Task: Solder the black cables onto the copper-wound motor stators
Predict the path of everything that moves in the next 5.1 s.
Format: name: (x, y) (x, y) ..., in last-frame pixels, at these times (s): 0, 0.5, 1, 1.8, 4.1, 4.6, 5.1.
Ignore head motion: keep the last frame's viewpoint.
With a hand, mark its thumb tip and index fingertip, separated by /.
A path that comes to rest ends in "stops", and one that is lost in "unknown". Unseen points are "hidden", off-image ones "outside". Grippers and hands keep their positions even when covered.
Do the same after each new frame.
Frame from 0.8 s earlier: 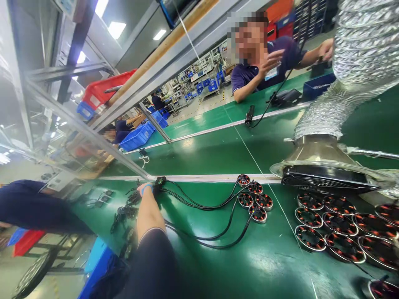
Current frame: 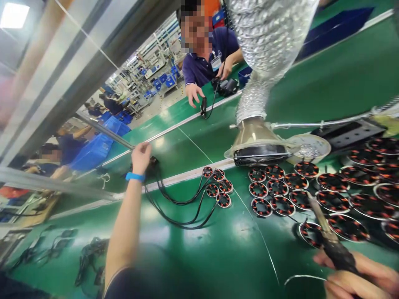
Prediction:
soldering iron: hidden outside outside outside (337, 291) hidden hidden
bunch of wired copper-wound stators: (218, 186) (221, 186) (222, 188) (225, 186) (151, 174) stops
bundle of black cables with adapters: (150, 164) (105, 193) stops
bundle of black cables with adapters: hidden hidden hidden hidden (121, 273) (143, 269) (129, 294)
left hand: (150, 147)/(150, 146) (232, 213)/(230, 176) (234, 212)/(228, 175) (230, 206)/(230, 175) (185, 252)/(186, 239) (121, 256)/(112, 247) (148, 246)/(148, 234)

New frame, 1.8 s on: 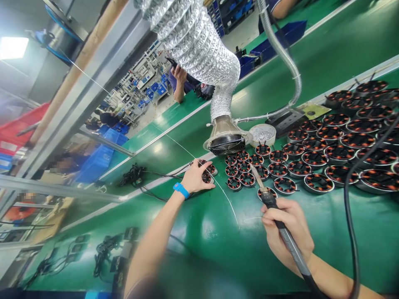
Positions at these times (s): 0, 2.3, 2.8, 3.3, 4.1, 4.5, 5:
soldering iron: (282, 230) (265, 218) hidden hidden (231, 198) (229, 201) (237, 226)
bunch of wired copper-wound stators: (206, 172) (148, 168) stops
bundle of black cables with adapters: hidden (132, 248) (150, 252) (139, 260) (158, 254) (152, 257) (152, 255)
single black cable with adapter: hidden hidden hidden hidden (167, 236) (169, 235) (176, 237)
left hand: (213, 187)/(211, 164) (181, 227)/(182, 219) (131, 244)/(122, 239) (151, 226)/(151, 218) (201, 264)/(201, 258) (201, 244)/(199, 245) (210, 208)/(212, 217)
right hand: (263, 214)/(262, 216) (251, 209)/(252, 216) unknown

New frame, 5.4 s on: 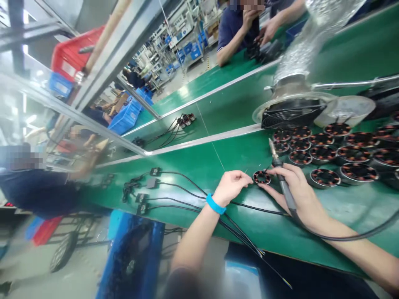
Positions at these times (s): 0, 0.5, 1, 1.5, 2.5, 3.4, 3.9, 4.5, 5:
soldering iron: (285, 188) (284, 186) (283, 185) (282, 184) (276, 187) (286, 186) (277, 194) (281, 193) (282, 195)
copper-wound motor stator: (262, 178) (261, 179) (260, 179) (258, 179) (255, 180) (261, 179) (257, 182) stops
left hand: (253, 179)/(253, 183) (267, 164)/(259, 175) (269, 173)/(264, 180) (257, 172)/(257, 176) (244, 185)/(246, 183) (252, 181)/(253, 183) (246, 178)/(245, 180) (260, 196)/(253, 199) (262, 197)/(256, 200)
right hand: (262, 183)/(268, 169) (263, 185)/(268, 173) (263, 184)/(270, 172) (263, 183)/(269, 171) (257, 186)/(262, 175) (258, 180)/(266, 175) (254, 185)/(259, 181) (257, 186)/(259, 182) (259, 189)/(261, 183)

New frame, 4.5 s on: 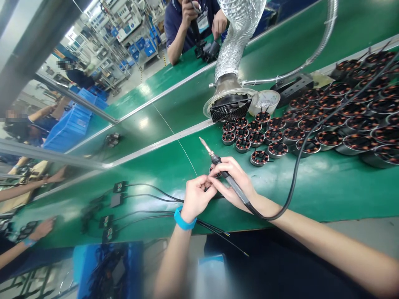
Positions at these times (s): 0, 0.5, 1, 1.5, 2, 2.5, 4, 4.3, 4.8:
soldering iron: (230, 180) (231, 181) (228, 179) (260, 179) (254, 180) (262, 177) (224, 177) (226, 179) (269, 178)
left hand: (218, 185)/(214, 189) (220, 185)/(217, 189) (212, 178)/(212, 181) (206, 173)/(207, 177) (206, 173)/(207, 176) (206, 173)/(207, 176) (210, 171)/(211, 176) (210, 170)/(210, 176) (211, 167)/(210, 174)
right hand: (213, 178)/(213, 174) (215, 180)/(214, 175) (216, 176)/(212, 173) (238, 171)/(233, 174) (232, 173)/(228, 179) (239, 169)/(233, 174) (217, 173)/(208, 167) (217, 173)/(208, 167) (244, 167)/(237, 170)

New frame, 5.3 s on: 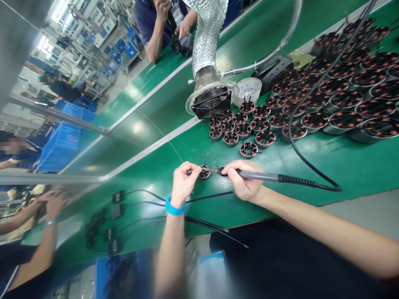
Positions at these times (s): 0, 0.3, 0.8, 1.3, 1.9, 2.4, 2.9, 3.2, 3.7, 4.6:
soldering iron: (251, 174) (252, 173) (253, 172) (256, 170) (248, 173) (218, 172) (215, 171) (213, 173) (213, 174) (246, 172)
right hand: (229, 169)/(223, 175) (229, 167)/(223, 172) (230, 166)/(224, 171) (232, 163)/(226, 167) (226, 164)/(220, 164) (208, 176)/(202, 157) (205, 176)/(200, 158) (203, 178)/(196, 163) (205, 171)/(195, 165) (224, 166)/(220, 166)

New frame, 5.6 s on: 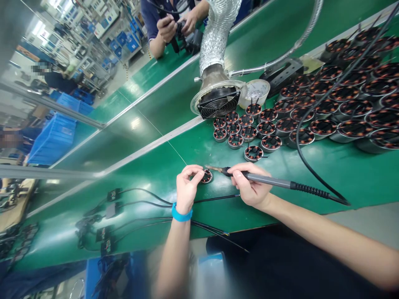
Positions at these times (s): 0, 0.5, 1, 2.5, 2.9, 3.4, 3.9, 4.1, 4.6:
soldering iron: (257, 178) (223, 175) (215, 174) (214, 178) (215, 177) (214, 178) (215, 177) stops
single black cable with adapter: (167, 203) (167, 203) (167, 203) (153, 207) (151, 204) (152, 203) stops
left hand: (204, 171)/(204, 176) (204, 171)/(204, 176) (197, 172)/(198, 178) (202, 173)/(201, 174) (201, 179)/(197, 177) (201, 179)/(195, 178) (200, 179)/(194, 176) (200, 180)/(196, 178) (202, 172)/(201, 176)
right hand: (233, 172)/(228, 172) (210, 180)/(208, 161) (209, 178)/(200, 165) (209, 179)/(198, 171) (209, 179)/(199, 170) (208, 179)/(197, 171) (208, 179)/(198, 171) (209, 178)/(199, 170) (206, 179)/(199, 168)

